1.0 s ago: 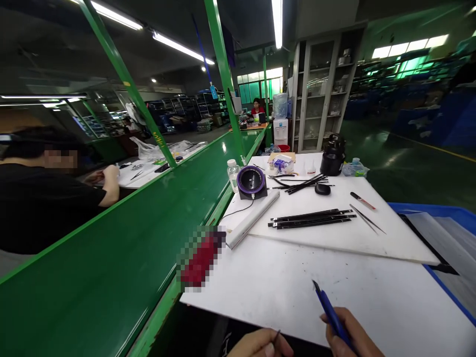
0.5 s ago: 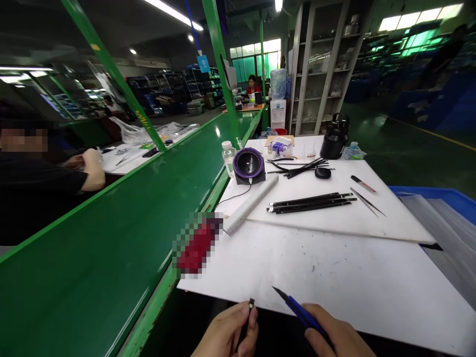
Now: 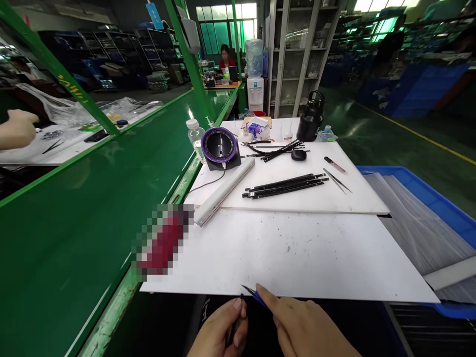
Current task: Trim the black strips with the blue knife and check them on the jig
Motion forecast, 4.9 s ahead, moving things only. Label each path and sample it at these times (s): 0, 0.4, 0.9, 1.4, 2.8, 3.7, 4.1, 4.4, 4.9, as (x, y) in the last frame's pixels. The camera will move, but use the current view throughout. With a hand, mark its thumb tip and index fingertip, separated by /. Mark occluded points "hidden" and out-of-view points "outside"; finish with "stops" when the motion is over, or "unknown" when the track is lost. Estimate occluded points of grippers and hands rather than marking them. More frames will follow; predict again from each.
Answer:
blue utility knife: (260, 298) (255, 300) (280, 292) (266, 332) (290, 318) (258, 299) stops
thin black strip: (236, 319) (242, 301) (224, 305) (204, 310) (230, 324) (246, 311) (251, 297) stops
right hand: (282, 324)/(256, 291) (284, 330)/(256, 293) (300, 319)/(276, 284) outside/(257, 315) (291, 335)/(274, 289) (288, 337)/(261, 298) (289, 337)/(260, 299) (292, 339)/(260, 299) (292, 339)/(260, 296)

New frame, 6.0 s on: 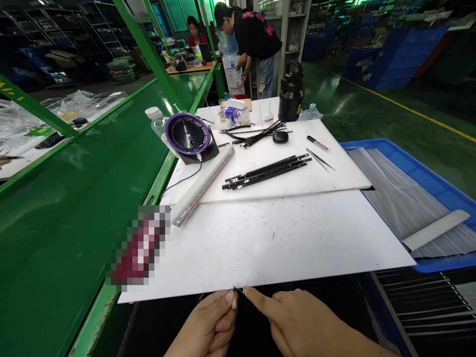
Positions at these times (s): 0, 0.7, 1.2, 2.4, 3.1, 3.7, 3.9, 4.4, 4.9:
blue utility knife: (241, 291) (241, 291) (241, 291) (270, 305) (240, 292) stops
thin black strip: (234, 293) (234, 293) (235, 293) (232, 295) (224, 323) (234, 293) stops
left hand: (235, 290)/(225, 319) (234, 290)/(226, 313) (236, 290)/(225, 320) (233, 292)/(228, 313) (235, 290)/(238, 310) (236, 288)/(230, 321) (237, 289)/(232, 316) stops

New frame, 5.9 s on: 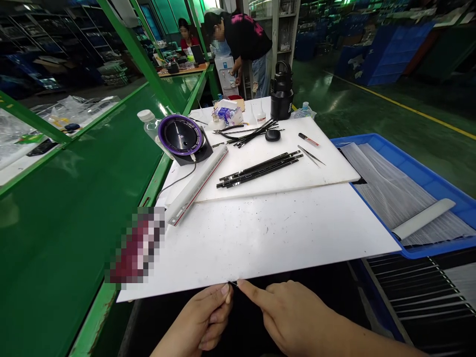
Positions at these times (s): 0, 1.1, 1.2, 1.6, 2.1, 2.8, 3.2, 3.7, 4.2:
blue utility knife: (235, 284) (237, 283) (236, 283) (238, 281) (236, 284) (236, 283) (237, 282) (236, 283) (243, 274)
thin black strip: (229, 286) (230, 284) (230, 284) (229, 284) (229, 285) (229, 286) (229, 285) (227, 285) (217, 315)
left hand: (227, 283)/(224, 308) (230, 281)/(231, 303) (230, 280)/(232, 302) (229, 282)/(223, 306) (229, 283)/(224, 306) (228, 282)/(222, 308) (229, 282)/(225, 306) (228, 282)/(224, 306) (229, 287)/(236, 300)
right hand: (266, 312)/(239, 283) (268, 311)/(241, 281) (269, 314)/(240, 281) (268, 307)/(242, 281) (268, 315)/(241, 282) (269, 304)/(240, 280) (271, 302)/(244, 280) (269, 313)/(242, 281) (269, 303)/(246, 272)

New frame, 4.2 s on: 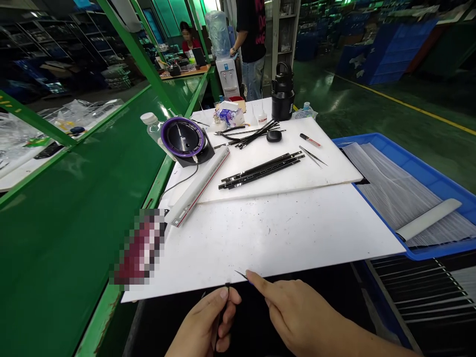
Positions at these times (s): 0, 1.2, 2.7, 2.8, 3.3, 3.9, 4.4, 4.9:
blue utility knife: (245, 276) (238, 285) stops
thin black strip: (219, 316) (232, 288) (232, 287) (232, 287) (232, 287) (222, 317) (231, 286) (231, 286)
left hand: (231, 289)/(239, 302) (233, 280)/(235, 304) (230, 284)/(231, 307) (231, 285)/(229, 309) (230, 284)/(229, 307) (231, 283)/(236, 301) stops
right hand: (272, 305)/(248, 274) (270, 318)/(242, 283) (271, 313)/(243, 283) (269, 313)/(242, 284) (271, 312)/(243, 283) stops

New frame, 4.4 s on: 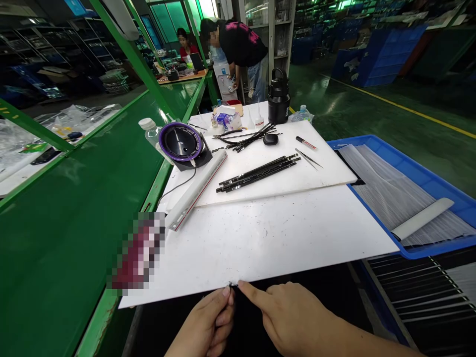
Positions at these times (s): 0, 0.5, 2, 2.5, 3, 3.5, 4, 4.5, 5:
thin black strip: (230, 289) (230, 289) (229, 290) (219, 319) (228, 290) (228, 289) (222, 304) (227, 290) (227, 290)
left hand: (230, 281)/(233, 304) (230, 283)/(233, 304) (229, 287)/(232, 307) (231, 286)/(234, 303) (231, 285)/(230, 308) (228, 287)/(228, 308) (229, 292)/(232, 307) (231, 287)/(231, 307) (227, 290)/(227, 310)

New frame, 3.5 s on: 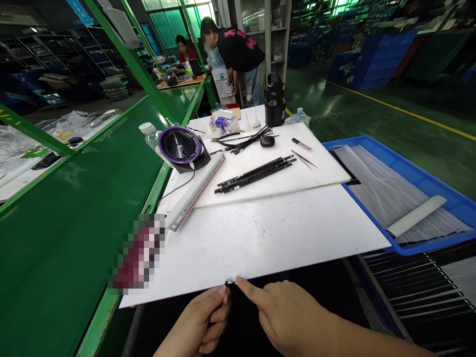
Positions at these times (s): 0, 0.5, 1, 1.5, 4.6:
blue utility knife: (234, 283) (240, 279) (234, 284) (232, 285) (271, 251)
thin black strip: (226, 287) (220, 301) (226, 288) (225, 288) hidden
long white jig with red stripe: (196, 190) (196, 190) (196, 190) (196, 190) (216, 229)
left hand: (226, 285)/(226, 305) (227, 289)/(231, 304) (229, 284)/(230, 304) (225, 287)/(225, 307) (136, 273)/(152, 253)
right hand: (264, 308)/(239, 280) (267, 305)/(241, 275) (262, 310)/(237, 279) (264, 318)/(237, 282) unknown

